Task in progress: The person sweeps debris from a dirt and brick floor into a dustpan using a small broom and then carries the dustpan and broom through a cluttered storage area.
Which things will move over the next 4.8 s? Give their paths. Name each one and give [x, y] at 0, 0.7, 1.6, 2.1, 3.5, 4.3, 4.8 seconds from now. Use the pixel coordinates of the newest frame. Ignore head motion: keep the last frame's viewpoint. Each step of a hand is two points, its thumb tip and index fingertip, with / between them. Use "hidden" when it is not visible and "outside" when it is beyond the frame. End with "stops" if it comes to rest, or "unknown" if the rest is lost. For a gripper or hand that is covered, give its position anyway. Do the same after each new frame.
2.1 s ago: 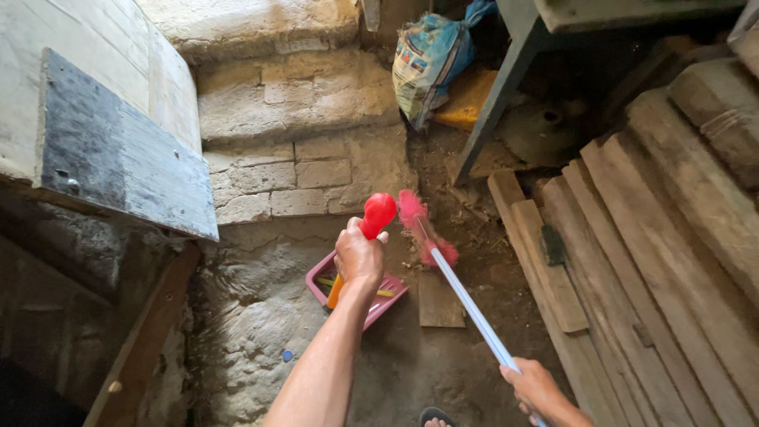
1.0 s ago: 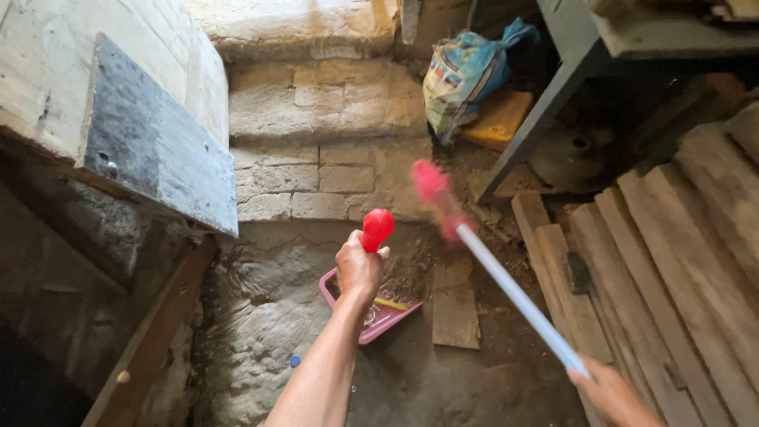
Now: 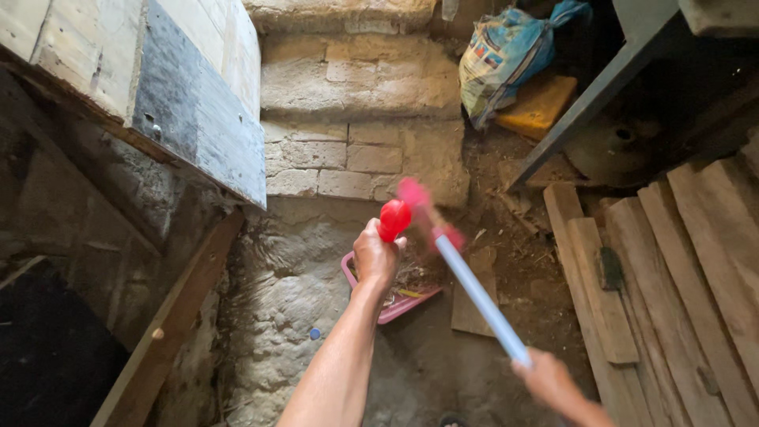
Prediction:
pink broom with pale blue handle: [464, 274] [507, 268] [519, 268] [514, 198] [522, 187] [518, 188] [509, 264]
pink dustpan with long red and orange handle: [389, 282] [396, 279] [405, 272] [412, 273] [422, 226] [422, 227] [422, 234]
left hand: [405, 240]/[390, 234] [422, 236]/[407, 229] [429, 228]/[414, 221] [432, 223]/[418, 217] [454, 177]/[439, 170] [446, 183]/[431, 174] [446, 197]/[434, 190]
right hand: [517, 365]/[520, 363] [548, 349]/[544, 353] [559, 328]/[554, 329] [535, 248]/[536, 262] [562, 260]/[563, 261] [548, 273]/[549, 273] [555, 324]/[556, 326]

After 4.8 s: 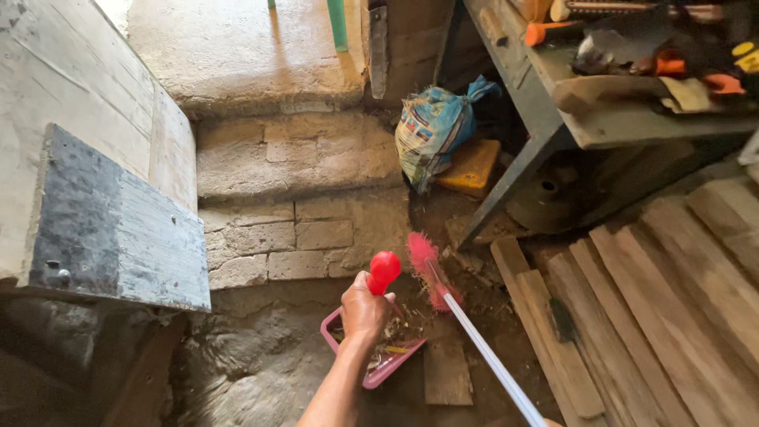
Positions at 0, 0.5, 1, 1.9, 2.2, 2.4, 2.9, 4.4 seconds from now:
pink broom with pale blue handle: [468, 327] [474, 339] [502, 354] [464, 333] [512, 349] [485, 352] [481, 324] [426, 322]
pink dustpan with long red and orange handle: [372, 337] [391, 354] [384, 377] [375, 378] [373, 383] [372, 380] [371, 381] [335, 340]
left hand: [392, 292]/[378, 286] [396, 320]/[383, 300] [394, 336]/[387, 321] [383, 336]/[371, 325] [382, 339]/[370, 327] [384, 336]/[370, 327] [384, 327]/[373, 318] [297, 331]/[282, 331]
right hand: [522, 388]/[524, 388] outside outside outside outside outside [552, 416]/[551, 403] outside/[542, 401]

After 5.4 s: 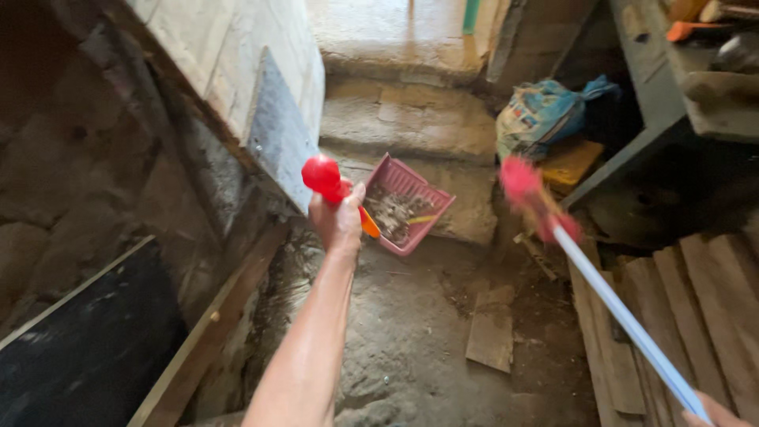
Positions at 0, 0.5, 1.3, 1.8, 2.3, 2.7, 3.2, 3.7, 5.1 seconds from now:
pink broom with pale blue handle: [593, 278] [403, 310] [460, 346] [469, 354] [487, 307] [549, 358] [553, 357] [557, 325] [559, 362]
pink dustpan with long red and orange handle: [394, 210] [362, 204] [395, 216] [379, 231] [404, 232] [430, 244] [462, 246] [472, 249] [476, 266]
left hand: [361, 185]/[348, 185] [310, 159]/[294, 159] [339, 166]/[324, 166] [327, 195]/[311, 195] [354, 195]/[341, 196] [396, 204]/[383, 202] [430, 202]/[416, 200] [440, 208]/[428, 206] [450, 221]/[438, 217]
right hand: [642, 378]/[647, 349] [488, 358]/[463, 339] [575, 377]/[562, 363] [543, 360]/[564, 379] [562, 352]/[563, 351] [654, 402]/[663, 410] [645, 418]/[623, 403] [610, 385]/[602, 378] outside

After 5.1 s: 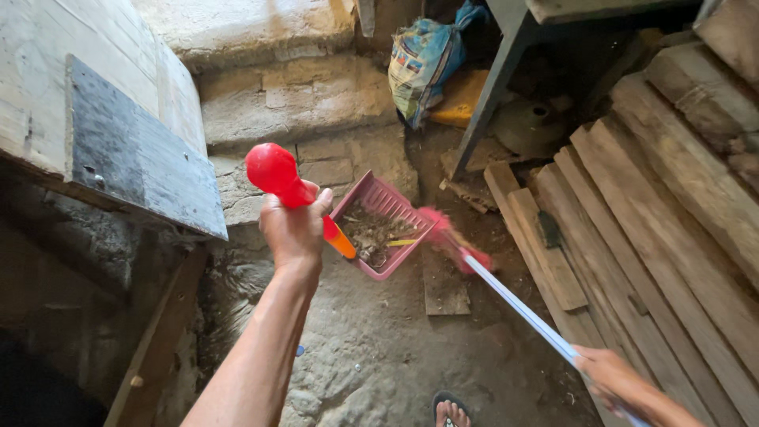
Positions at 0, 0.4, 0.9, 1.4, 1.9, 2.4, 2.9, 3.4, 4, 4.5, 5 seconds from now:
pink broom with pale blue handle: [503, 292] [512, 292] [530, 310] [507, 342] [531, 377] [556, 422] outside outside [502, 388] outside [468, 345]
pink dustpan with long red and orange handle: [370, 230] [365, 247] [354, 299] [344, 319] [361, 347] [411, 392] outside outside [322, 415] outside outside
left hand: [327, 191]/[312, 191] [303, 212]/[288, 214] [291, 246]/[272, 245] [296, 269]/[278, 271] [324, 277]/[304, 277] [377, 302]/[355, 301] [413, 341]/[399, 337] [409, 332]/[396, 328] [250, 294]/[210, 295] outside outside
right hand: [577, 359]/[568, 351] [549, 338]/[549, 336] [582, 383]/[581, 380] outside outside outside outside outside outside outside [542, 310]/[529, 303]

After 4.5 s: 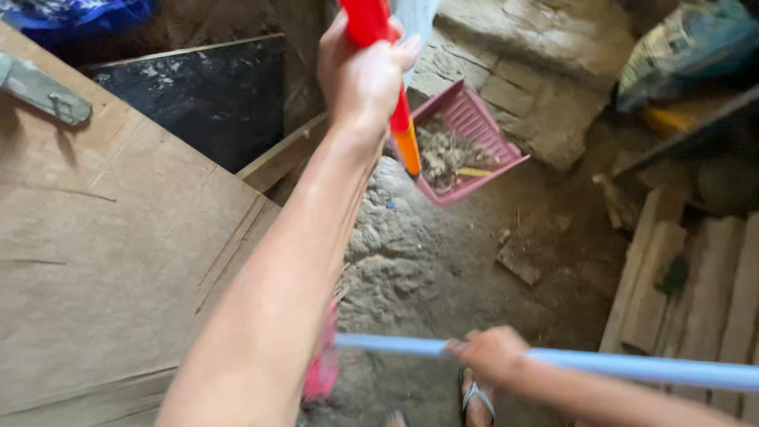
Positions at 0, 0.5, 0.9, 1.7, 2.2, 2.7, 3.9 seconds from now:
pink broom with pale blue handle: [403, 345] [530, 269] [404, 285] [428, 219] [476, 216] [467, 168] [480, 181]
pink dustpan with long red and orange handle: [448, 148] [378, 181] [335, 152] [298, 87] [293, 38] [341, 37] [317, 175]
left hand: [416, 42]/[395, 32] [329, 101]/[307, 95] [251, 91]/[227, 89] [240, 25]/[217, 25] outside [320, 2]/outside [295, 163]/[284, 161]
right hand: [471, 361]/[457, 347] [618, 285]/[609, 277] [461, 289]/[458, 284] [521, 238]/[508, 227] [575, 227]/[563, 212] [504, 189]/[497, 179] [546, 169]/[542, 175]

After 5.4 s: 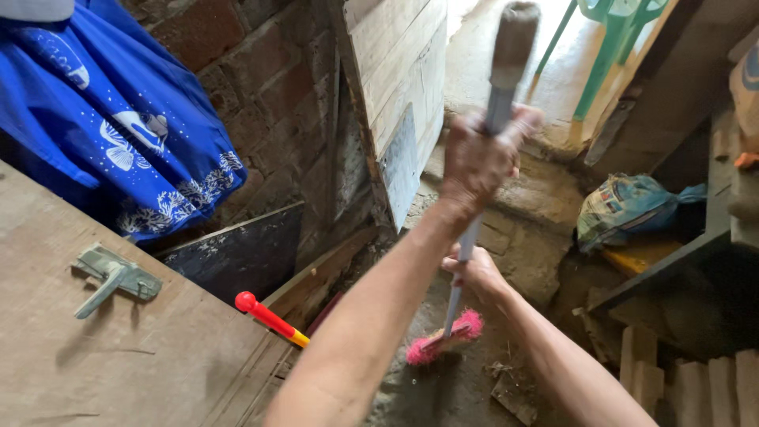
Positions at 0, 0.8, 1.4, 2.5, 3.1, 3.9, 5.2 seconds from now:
pink broom with pale blue handle: [457, 288] [519, 253] [574, 297] [593, 252] [588, 245] [596, 265] outside
left hand: [533, 112]/[530, 119] [603, 132]/[596, 123] [634, 257]/[629, 245] [685, 157]/[678, 144] [661, 169]/[663, 156] [677, 173]/[667, 163] outside
right hand: [438, 259]/[438, 261] [480, 265]/[491, 277] [543, 316]/[551, 313] [547, 270]/[559, 282] [544, 266]/[550, 273] [551, 284]/[562, 295] [510, 419]/outside

